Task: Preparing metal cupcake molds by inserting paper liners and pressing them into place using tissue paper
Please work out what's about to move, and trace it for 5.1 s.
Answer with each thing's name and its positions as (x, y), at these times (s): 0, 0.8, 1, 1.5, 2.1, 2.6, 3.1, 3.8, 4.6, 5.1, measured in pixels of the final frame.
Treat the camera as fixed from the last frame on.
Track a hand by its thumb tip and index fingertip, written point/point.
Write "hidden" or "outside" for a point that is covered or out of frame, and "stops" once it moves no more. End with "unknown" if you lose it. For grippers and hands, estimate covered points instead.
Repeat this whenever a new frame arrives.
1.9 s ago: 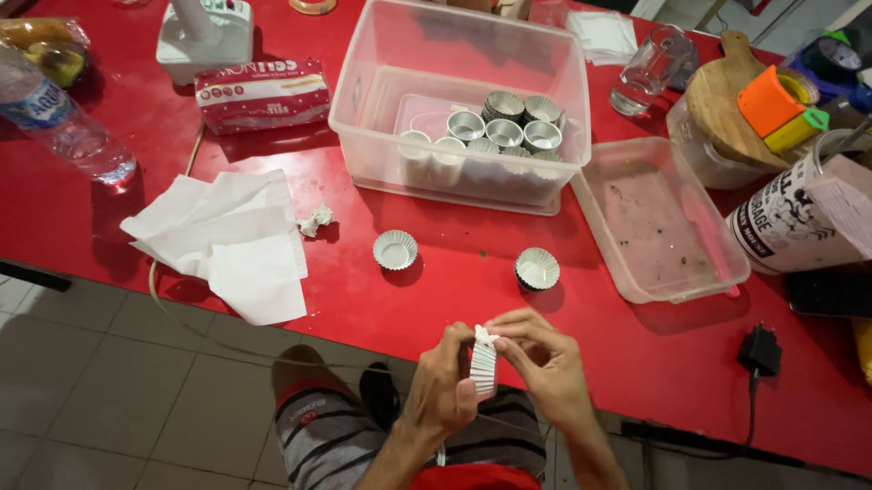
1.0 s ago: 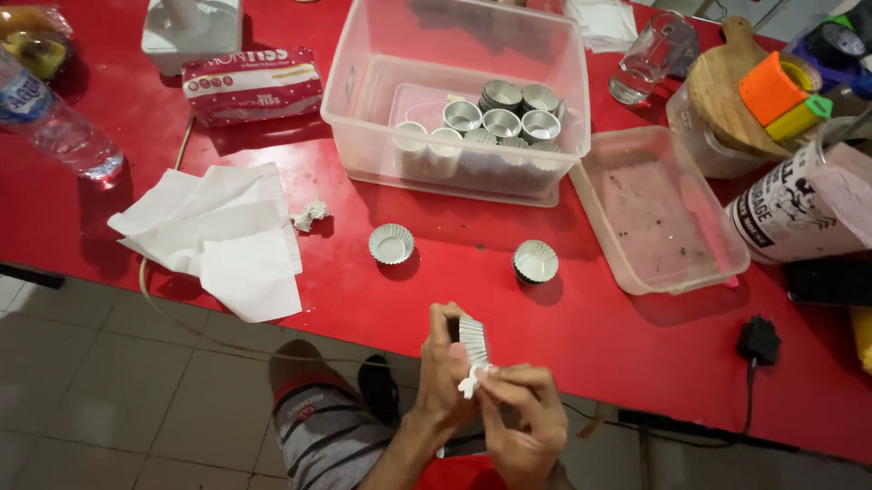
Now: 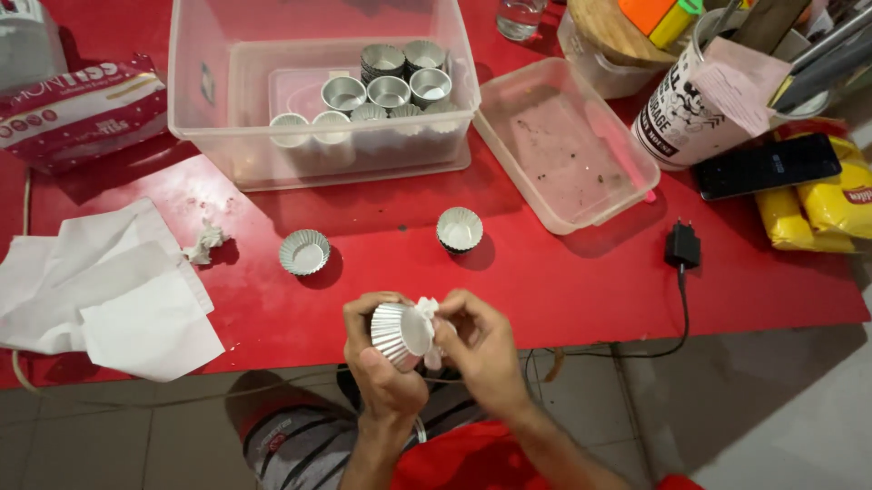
fluted metal cupcake mold: (399, 332) (386, 332) (409, 344) (409, 356) (403, 361) (368, 351) (400, 326) (403, 338) (372, 350) (396, 344)
crumpled white tissue wad: (428, 324) (398, 330) (403, 330) (401, 321) (409, 345) (414, 346) (425, 341) (413, 320) (413, 336) (421, 360)
left hand: (367, 346)/(395, 307) (371, 331)/(384, 314) (397, 338)/(410, 328) (393, 352)/(404, 326) (386, 363)/(402, 331) (333, 370)/(368, 321) (393, 338)/(392, 306) (405, 361)/(392, 307) (344, 380)/(368, 323) (388, 363)/(394, 320)
right hand: (431, 320)/(438, 321) (416, 364)/(392, 321) (414, 355)/(399, 321) (402, 338)/(394, 326) (404, 361)/(400, 343) (405, 349)/(398, 339) (420, 351)/(424, 329) (406, 329)/(399, 314) (407, 339)/(401, 326) (415, 370)/(415, 357)

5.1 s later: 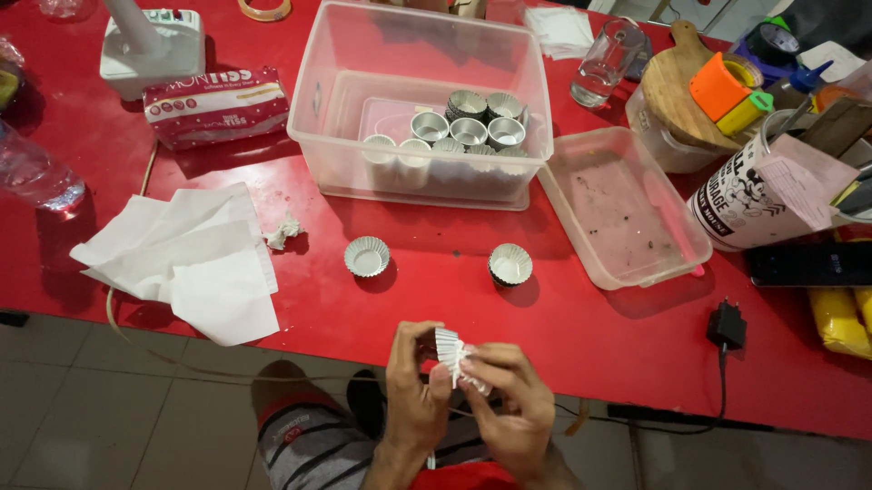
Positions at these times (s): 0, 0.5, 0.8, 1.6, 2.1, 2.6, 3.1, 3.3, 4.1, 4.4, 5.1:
fluted metal cupcake mold: (447, 351) (430, 339) (441, 339) (444, 343) (443, 354) (443, 341) (453, 347) (447, 342) (451, 351) (442, 363) (449, 372)
crumpled white tissue wad: (469, 370) (463, 343) (501, 358) (462, 350) (465, 336) (466, 359) (466, 338) (531, 371) (495, 365) (461, 359) (467, 355)
left hand: (441, 365)/(445, 331) (419, 359)/(421, 316) (436, 350)/(432, 313) (443, 366)/(438, 317) (436, 368)/(436, 328) (441, 362)/(433, 318) (455, 368)/(446, 323) (443, 362)/(434, 314) (451, 374)/(435, 321) (444, 384)/(438, 329) (442, 385)/(450, 339)
right hand: (460, 379)/(464, 366) (458, 347)/(453, 336) (496, 370)/(506, 353) (457, 363)/(457, 352) (465, 339)/(458, 331) (463, 372)/(465, 362) (471, 353)/(471, 333) (543, 378)/(601, 350) (500, 383)/(511, 364) (463, 378)/(459, 364) (463, 369)/(460, 350)

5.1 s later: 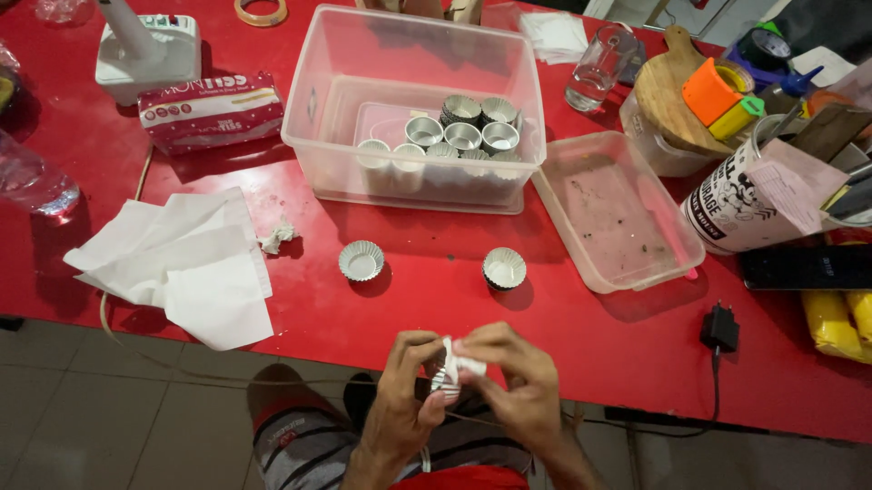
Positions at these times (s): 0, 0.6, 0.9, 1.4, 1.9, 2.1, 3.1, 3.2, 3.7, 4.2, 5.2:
fluted metal cupcake mold: (444, 377) (429, 353) (441, 361) (420, 370) (432, 368) (437, 364) (444, 357) (435, 353) (428, 347) (434, 340) (441, 350)
crumpled white tissue wad: (462, 361) (533, 393) (460, 382) (451, 351) (458, 352) (463, 352) (438, 325) (439, 348) (437, 339) (435, 326) (473, 335)
left hand: (437, 390)/(446, 345) (418, 371)/(423, 323) (438, 384)/(435, 333) (405, 364)/(428, 344) (426, 361)/(435, 343) (419, 360)/(438, 344) (425, 347)/(434, 341) (422, 346)/(432, 337) (422, 342)/(432, 333) (425, 335)/(438, 342) (402, 346)/(442, 327)
right hand: (459, 374)/(455, 356) (519, 398)/(561, 386) (458, 398)/(468, 384) (448, 355)/(443, 351) (456, 356)/(452, 345) (458, 355)/(454, 345) (452, 344)/(444, 339) (444, 357)/(437, 350) (440, 356)/(438, 354) (432, 349)/(431, 330) (475, 353)/(475, 352)

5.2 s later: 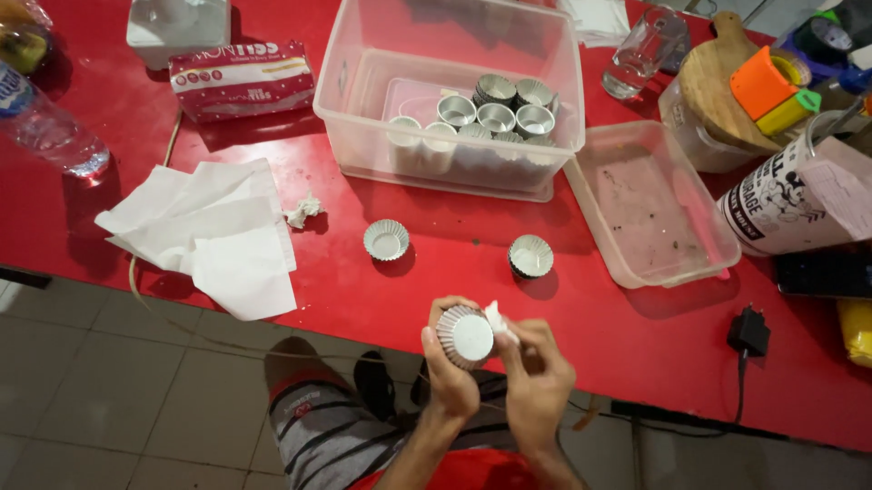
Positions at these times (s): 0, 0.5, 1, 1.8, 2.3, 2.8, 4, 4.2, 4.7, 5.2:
fluted metal cupcake mold: (465, 336) (468, 332) (468, 329) (484, 346) (457, 329) (463, 324) (449, 326) (471, 338) (441, 337) (468, 347)
crumpled white tissue wad: (499, 323) (497, 347) (483, 349) (476, 313) (472, 353) (471, 339) (622, 333) (476, 368) (468, 340) (472, 316)
left hand: (426, 330)/(466, 313) (439, 337)/(464, 311) (460, 333)/(466, 310) (467, 350)/(481, 322) (443, 328)/(447, 309) (448, 334)/(458, 310) (430, 337)/(445, 301) (455, 352)/(466, 314) (415, 350)/(444, 312) (461, 339)/(462, 326)
right hand: (500, 341)/(499, 340) (490, 362)/(495, 351) (481, 362)/(480, 349) (482, 323)/(478, 309) (464, 367)/(468, 358) (474, 355)/(475, 353) (616, 364)/(644, 342) (492, 386)/(498, 376) (471, 352)/(475, 350) (477, 331)/(471, 313)

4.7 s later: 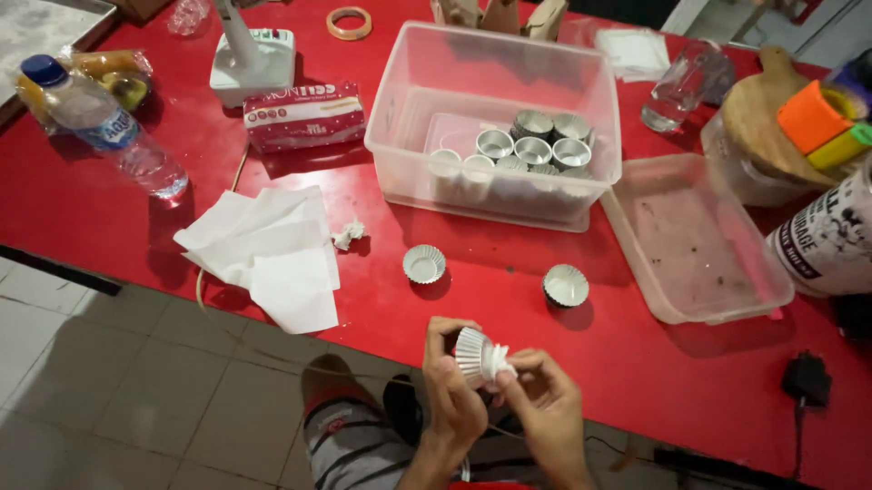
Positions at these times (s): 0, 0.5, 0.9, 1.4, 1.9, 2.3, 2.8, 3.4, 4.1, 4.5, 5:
fluted metal cupcake mold: (473, 357) (499, 369) (493, 356) (495, 364) (487, 352) (486, 362) (478, 361) (478, 353) (499, 353) (517, 349) (503, 359)
crumpled white tissue wad: (499, 362) (503, 339) (503, 358) (504, 341) (516, 365) (516, 375) (508, 372) (506, 369) (528, 356) (551, 344) (533, 354)
left hand: (447, 368)/(476, 334) (492, 360)/(493, 348) (477, 347)/(492, 344) (471, 365)/(492, 349) (450, 363)/(497, 335) (448, 343)/(501, 344) (434, 341)/(491, 340) (435, 344)/(486, 332) (464, 340)/(498, 330) (494, 360)/(505, 324) (465, 353)/(500, 330)
right hand: (502, 374)/(506, 373) (507, 353)/(502, 336) (502, 375)/(497, 347) (507, 336)/(501, 339) (519, 360)/(520, 363) (523, 370)/(521, 366) (512, 376)/(510, 360) (509, 376)/(516, 354) (532, 361)/(534, 342) (556, 346)/(557, 327) (540, 357)/(541, 335)

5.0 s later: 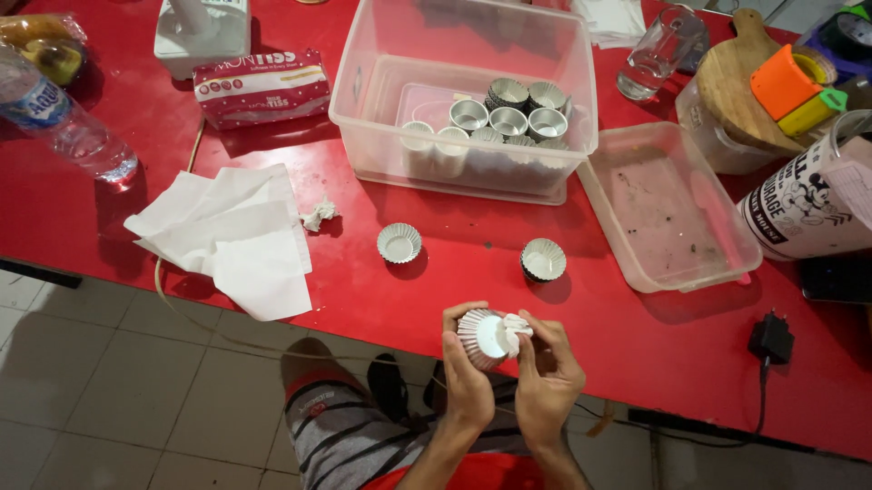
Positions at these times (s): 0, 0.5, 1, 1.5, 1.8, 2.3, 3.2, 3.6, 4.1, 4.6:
fluted metal cupcake mold: (484, 338) (490, 339) (491, 346) (488, 340) (498, 329) (478, 331) (462, 337) (470, 340) (459, 327) (459, 321)
crumpled white tissue wad: (514, 331) (505, 319) (496, 327) (508, 327) (502, 351) (491, 324) (486, 341) (482, 332) (489, 354) (484, 355)
left hand: (445, 332)/(481, 308) (456, 335)/(492, 310) (478, 333)/(504, 327) (459, 333)/(491, 319) (479, 327)/(500, 318) (463, 320)/(480, 313) (422, 347)/(459, 311) (461, 336)/(474, 322) (427, 328)/(454, 304) (418, 326)/(458, 291)
right hand: (521, 333)/(522, 312) (512, 318)/(507, 309) (494, 324)/(491, 314) (511, 321)/(504, 320) (508, 340)/(506, 336) (484, 323)/(487, 324) (483, 344)/(484, 349) (475, 331)/(479, 329) (491, 359)/(492, 360) (489, 358)/(496, 352)

